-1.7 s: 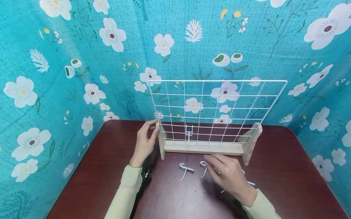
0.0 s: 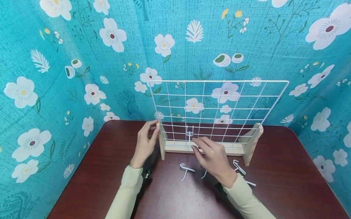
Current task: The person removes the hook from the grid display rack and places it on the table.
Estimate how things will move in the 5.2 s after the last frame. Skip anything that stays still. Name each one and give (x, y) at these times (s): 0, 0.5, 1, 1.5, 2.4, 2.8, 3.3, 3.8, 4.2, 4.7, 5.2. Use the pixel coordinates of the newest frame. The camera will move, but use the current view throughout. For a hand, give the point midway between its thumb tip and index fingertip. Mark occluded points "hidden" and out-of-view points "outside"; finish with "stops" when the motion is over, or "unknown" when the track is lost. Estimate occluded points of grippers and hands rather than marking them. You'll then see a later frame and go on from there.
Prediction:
white metal hook: (190, 133) (190, 134) (190, 132) (190, 132) (189, 133) (190, 132) (192, 132) (193, 140) (195, 144) (200, 153) (203, 159)
right hand: (195, 143) (193, 142) (190, 141) (192, 140) (192, 138) (193, 137) (195, 138) (196, 145) (199, 151) (205, 157) (208, 163)

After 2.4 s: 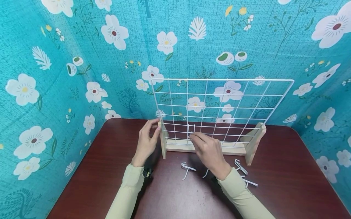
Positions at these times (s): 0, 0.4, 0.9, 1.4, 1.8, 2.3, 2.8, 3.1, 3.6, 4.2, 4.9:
white metal hook: (191, 132) (192, 131) (194, 131) (195, 139) (197, 144) (202, 153) (205, 158) (205, 162) (205, 169) (205, 175) (203, 179)
right hand: (194, 137) (195, 136) (197, 137) (198, 144) (201, 150) (207, 156) (210, 163) (210, 167) (210, 174) (212, 181) (211, 187)

